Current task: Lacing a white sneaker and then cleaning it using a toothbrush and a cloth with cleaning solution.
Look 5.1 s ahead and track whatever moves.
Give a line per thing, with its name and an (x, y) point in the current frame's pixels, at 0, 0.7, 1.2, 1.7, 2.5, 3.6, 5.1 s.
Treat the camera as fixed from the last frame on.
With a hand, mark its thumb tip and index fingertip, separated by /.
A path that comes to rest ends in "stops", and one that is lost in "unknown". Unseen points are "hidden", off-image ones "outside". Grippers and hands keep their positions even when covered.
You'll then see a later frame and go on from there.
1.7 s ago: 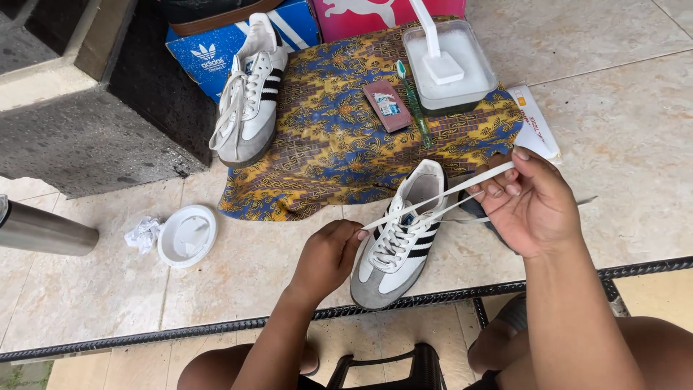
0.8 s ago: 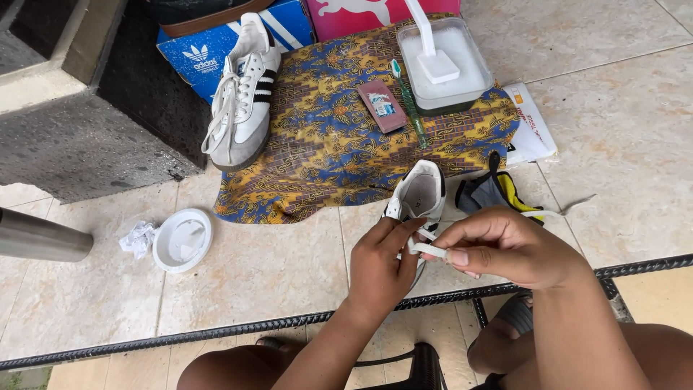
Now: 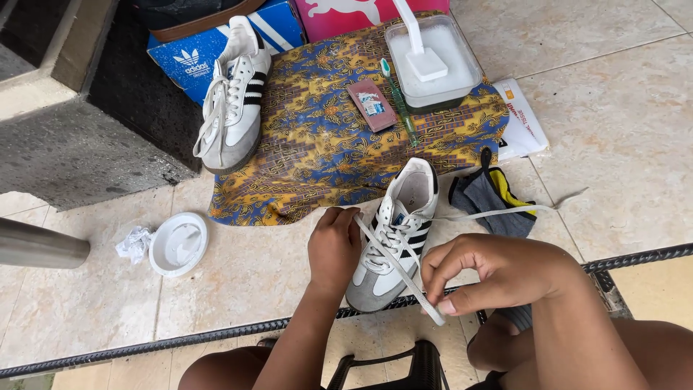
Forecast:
white shoelace: (390, 242) (384, 239) (385, 241) (385, 241) (386, 242) (386, 244) (400, 230)
left hand: (350, 221)/(358, 212) (364, 213)/(366, 207) (365, 215)/(370, 213) (369, 217)/(368, 215) (378, 222)/(372, 212) (379, 223)/(381, 221) (383, 235)/(376, 212)
right hand: (439, 312)/(434, 316) (400, 226)/(398, 221) (398, 225)/(394, 219) (396, 225)/(395, 219) (391, 221)/(394, 218) (396, 227)/(388, 219) (505, 181)/(504, 181)

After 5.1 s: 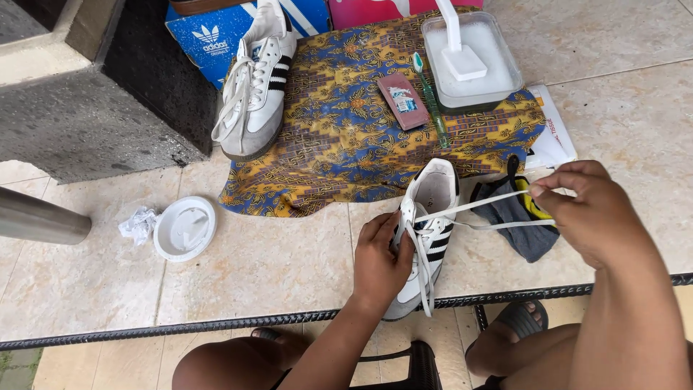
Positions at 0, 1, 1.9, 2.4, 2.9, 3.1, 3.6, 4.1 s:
white sneaker with black stripes: (422, 241) (425, 242) (437, 249) (422, 250) (438, 247) (434, 248) (426, 263) (426, 263)
white shoelace: (420, 231) (422, 226) (434, 240) (422, 240) (438, 240) (436, 243) (426, 251) (421, 258)
left hand: (404, 234)/(398, 211) (405, 234)/(399, 211) (419, 238)/(419, 234) (422, 219)/(427, 211) (426, 221)/(444, 215) (426, 238)/(439, 230) (412, 217)/(422, 226) (302, 169)/(322, 173)
right hand: (538, 190)/(535, 189) (650, 155)/(640, 156) (468, 233)/(473, 260) (435, 229)/(442, 213) (458, 217)/(454, 214) (455, 220)/(458, 223) (469, 197)/(471, 217) (475, 222)/(450, 217)

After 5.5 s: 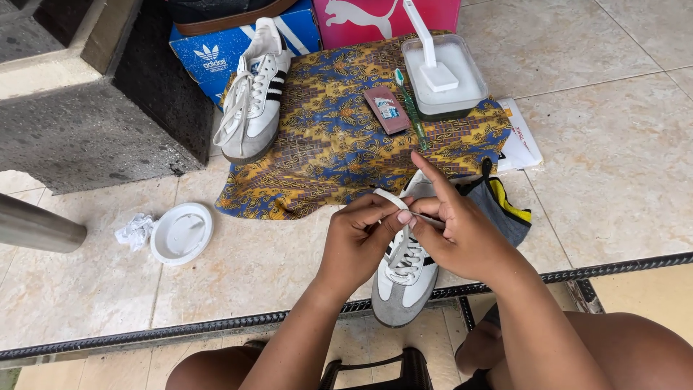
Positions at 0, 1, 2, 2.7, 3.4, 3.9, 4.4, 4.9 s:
left hand: (407, 216)/(409, 220) (401, 205)/(410, 211) (316, 213)/(313, 224) (404, 231)/(401, 232) (383, 204)/(386, 225) (403, 216)/(408, 213) (409, 219)/(407, 217) (418, 226)/(425, 226)
right hand: (406, 219)/(414, 152) (398, 232)/(393, 191) (592, 242)/(591, 259) (427, 240)/(433, 242) (429, 221)/(432, 235) (421, 217)/(418, 219) (424, 216)/(422, 207) (426, 239)/(421, 205)

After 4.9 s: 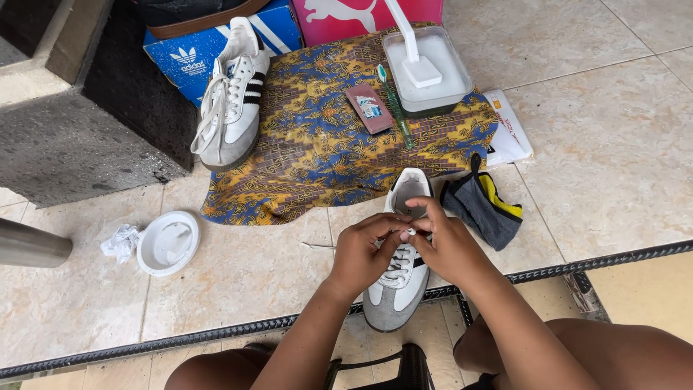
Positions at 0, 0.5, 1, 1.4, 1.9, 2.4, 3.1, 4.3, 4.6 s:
left hand: (404, 230)/(411, 230) (396, 226)/(397, 223) (397, 229)/(405, 229) (358, 230)/(358, 224) (370, 250)/(375, 247) (350, 241)/(351, 242) (363, 249)/(366, 244) (347, 242)/(353, 215) (335, 239)/(321, 214)
right hand: (414, 242)/(407, 208) (416, 228)/(407, 200) (411, 236)/(405, 236) (434, 237)/(440, 244) (419, 244)/(424, 242) (425, 229)/(426, 234) (425, 224)/(428, 231) (447, 229)/(446, 229) (456, 232)/(455, 234)

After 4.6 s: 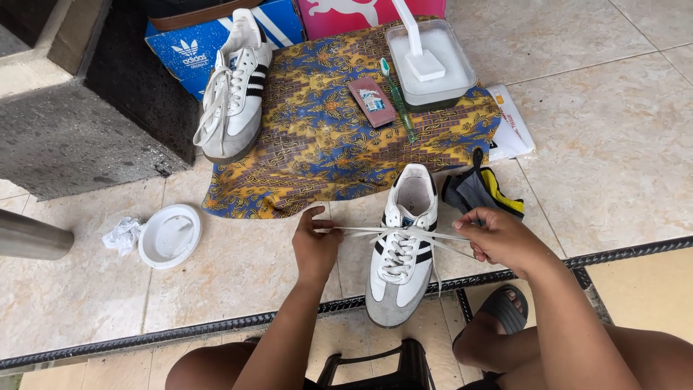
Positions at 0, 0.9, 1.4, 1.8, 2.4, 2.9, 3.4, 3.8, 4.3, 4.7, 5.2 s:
white shoelace: (401, 239) (401, 240) (402, 241) (400, 240) (399, 242) (400, 241) (395, 252) (400, 254) (406, 239) (277, 82) (277, 82)
left hand: (337, 232)/(324, 208) (372, 228)/(377, 226) (374, 228)/(383, 217) (348, 230)/(351, 226) (386, 237)/(382, 225) (382, 239)/(386, 215) (381, 247)/(376, 245) (383, 292)/(382, 271) (409, 259)/(401, 239) (420, 268)/(400, 239) (422, 301)/(367, 249)
right hand: (459, 227)/(458, 228) (449, 232)/(444, 231) (433, 241)/(433, 225) (443, 231)/(434, 227) (426, 246)/(428, 241) (422, 247)/(430, 224) (410, 257)/(412, 259) (406, 277)/(436, 299) (416, 213)/(418, 230) (402, 203)/(419, 214) (404, 215)/(409, 216)

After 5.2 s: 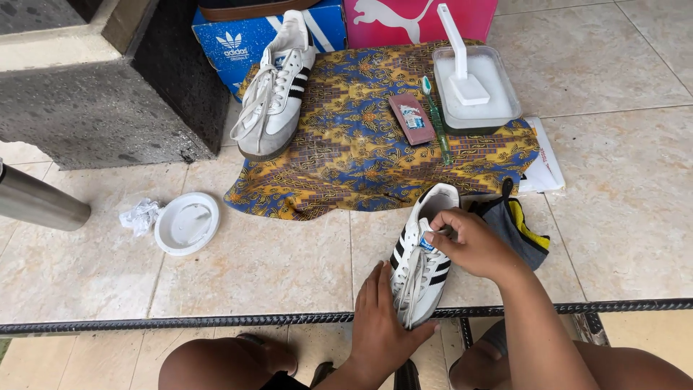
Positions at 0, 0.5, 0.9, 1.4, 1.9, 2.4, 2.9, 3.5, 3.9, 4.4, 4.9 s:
white sneaker with black stripes: (422, 258) (354, 168) (318, 75) (323, 80) (318, 76) (318, 78) (316, 80) (324, 83) (324, 83) (312, 78) (315, 80)
gray and yellow cloth: (515, 229) (515, 229) (515, 229) (515, 229) (515, 229) (515, 229) (515, 229) (507, 230) (444, 228) (336, 89) (347, 50)
left hand: (437, 324)/(387, 264) (378, 251)/(315, 194) (342, 137)/(293, 94) (242, 128)/(200, 105) (269, 134)/(237, 123) (282, 132)/(237, 113) (282, 127)/(241, 107) (338, 202)/(323, 186) (346, 222)/(346, 207) (347, 159)/(317, 104) (351, 156)/(314, 104)
right hand: (429, 235)/(433, 236) (354, 131)/(357, 128) (323, 57)/(326, 37) (319, 114)/(356, 88) (302, 143)/(341, 84) (308, 142)/(341, 82) (311, 114)/(342, 89) (463, 239)/(496, 213) (452, 218)/(446, 211) (347, 104)/(351, 82) (353, 65)/(352, 39)

